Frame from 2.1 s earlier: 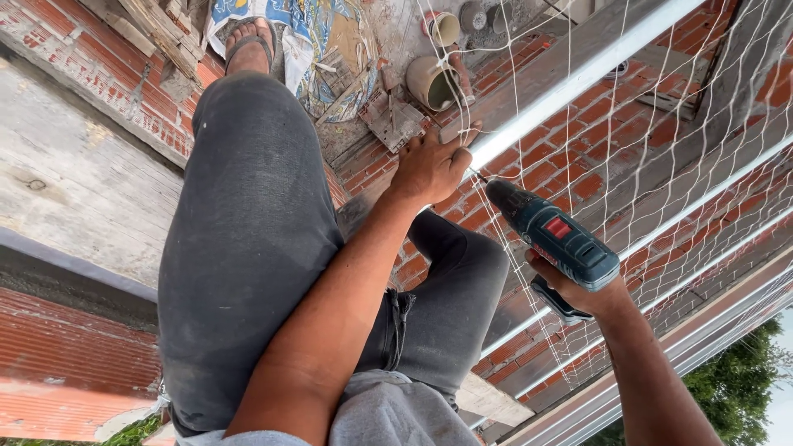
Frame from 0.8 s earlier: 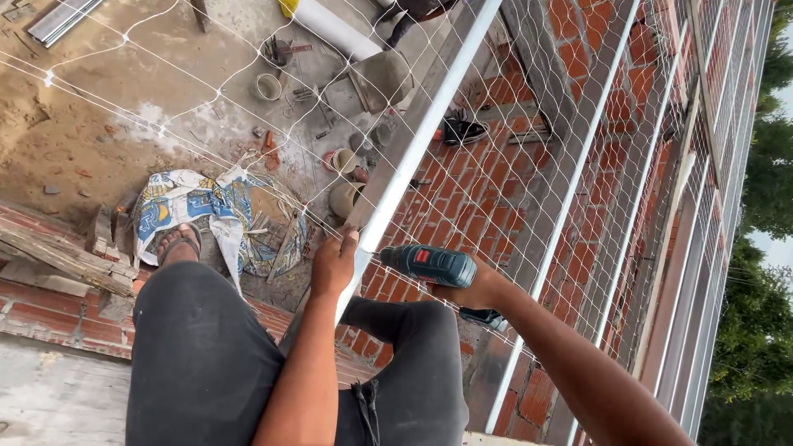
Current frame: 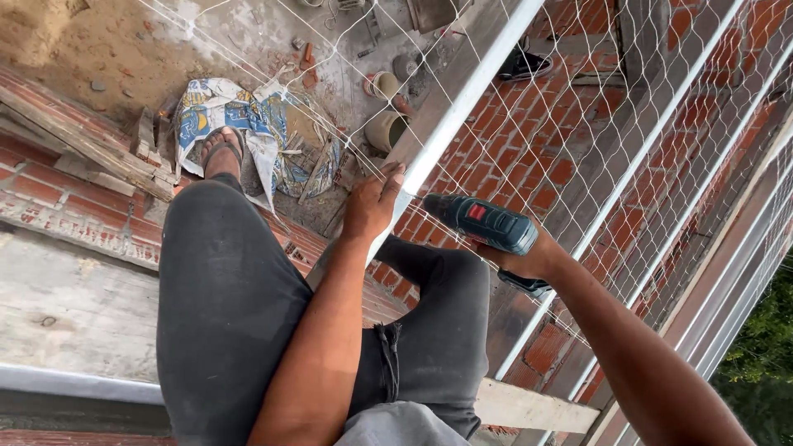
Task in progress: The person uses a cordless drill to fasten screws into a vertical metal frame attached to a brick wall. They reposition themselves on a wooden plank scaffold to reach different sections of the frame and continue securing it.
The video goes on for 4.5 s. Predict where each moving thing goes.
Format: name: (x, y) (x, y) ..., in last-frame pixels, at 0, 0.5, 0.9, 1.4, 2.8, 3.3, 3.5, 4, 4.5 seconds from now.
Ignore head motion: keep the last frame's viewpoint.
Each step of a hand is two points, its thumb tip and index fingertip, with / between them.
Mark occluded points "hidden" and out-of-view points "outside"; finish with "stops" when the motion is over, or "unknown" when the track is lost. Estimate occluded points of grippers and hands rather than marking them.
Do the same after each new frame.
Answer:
right hand: (471, 253)/(472, 231) (465, 251)/(473, 239) (462, 249)/(479, 241) (469, 252)/(483, 243) (477, 245)/(489, 233) (474, 243)/(484, 231) (472, 242)/(482, 230) (468, 241)/(476, 227) (467, 240)/(469, 225)

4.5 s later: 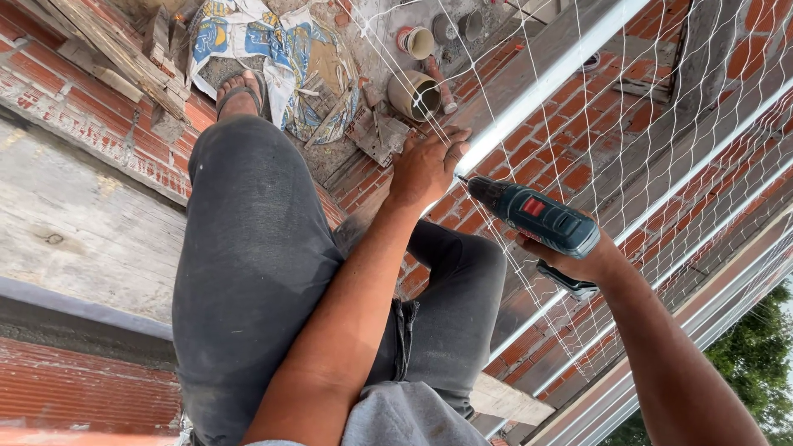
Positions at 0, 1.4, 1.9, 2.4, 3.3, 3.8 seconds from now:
teal cordless drill: (539, 217) (607, 339) (546, 412) (510, 433) (476, 417) (462, 411)
left hand: (467, 143)/(469, 133) (455, 145)/(444, 144) (451, 174)/(425, 156) (419, 182)/(396, 152) (395, 178)/(361, 141) (392, 183)/(359, 148)
right hand: (517, 242)/(523, 227) (571, 346)/(576, 340) (511, 398)/(524, 385) (498, 427)/(500, 437) unknown

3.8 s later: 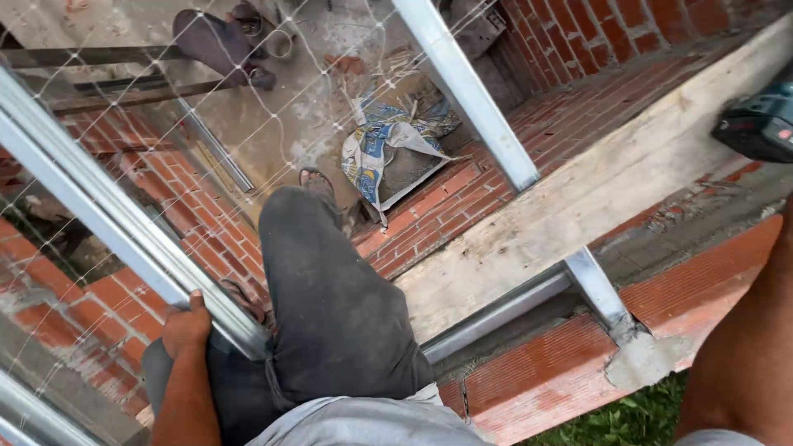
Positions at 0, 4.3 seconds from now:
left hand: (197, 291)/(174, 312) outside
right hand: (725, 125)/(788, 130) outside

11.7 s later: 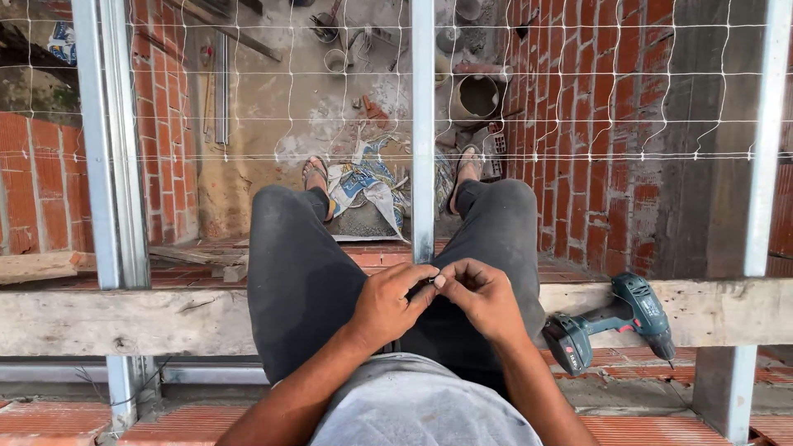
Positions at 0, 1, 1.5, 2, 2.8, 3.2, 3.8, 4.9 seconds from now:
small metal screw: (434, 280) (392, 228) (396, 229) (395, 215) (397, 218) (407, 186) hidden hidden
left hand: (437, 285)/(437, 268) (391, 234)/(392, 229) (396, 233)/(396, 227) (398, 219)/(401, 213) (401, 221)/(401, 216) (411, 192)/(412, 181) (422, 173)/(423, 167) (427, 174)/(433, 169)
right hand: (434, 278)/(439, 280) (432, 182)/(440, 183) (428, 179)/(439, 182) (431, 179)/(438, 178) (440, 173)/(443, 172) stops

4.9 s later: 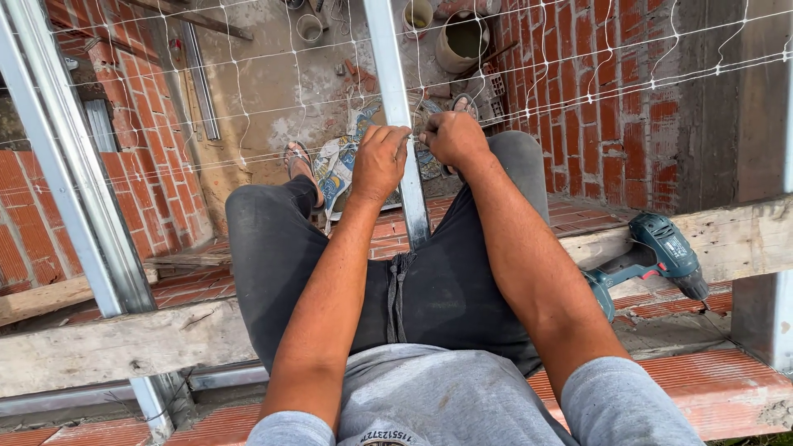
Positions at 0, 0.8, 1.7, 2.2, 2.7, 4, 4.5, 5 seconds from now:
teal cordless drill: (664, 251) (664, 251) (666, 252) (738, 301) (529, 151) (478, 119) (484, 123) (476, 127)
small metal screw: hidden (416, 139) (416, 142) hidden hidden (437, 131) stops
left hand: (405, 139)/(410, 133) (408, 143)/(415, 135) (416, 145)/(419, 138) (416, 144)/(417, 138) (435, 136)/(436, 123) (434, 136)/(434, 131) stops
right hand: (423, 135)/(425, 134) (425, 135)/(428, 134) (631, 255)/(646, 284) (664, 308)/(676, 288) (508, 190)/(525, 199) (475, 155)/(486, 161) (479, 163)/(492, 168) (462, 159)/(468, 137)

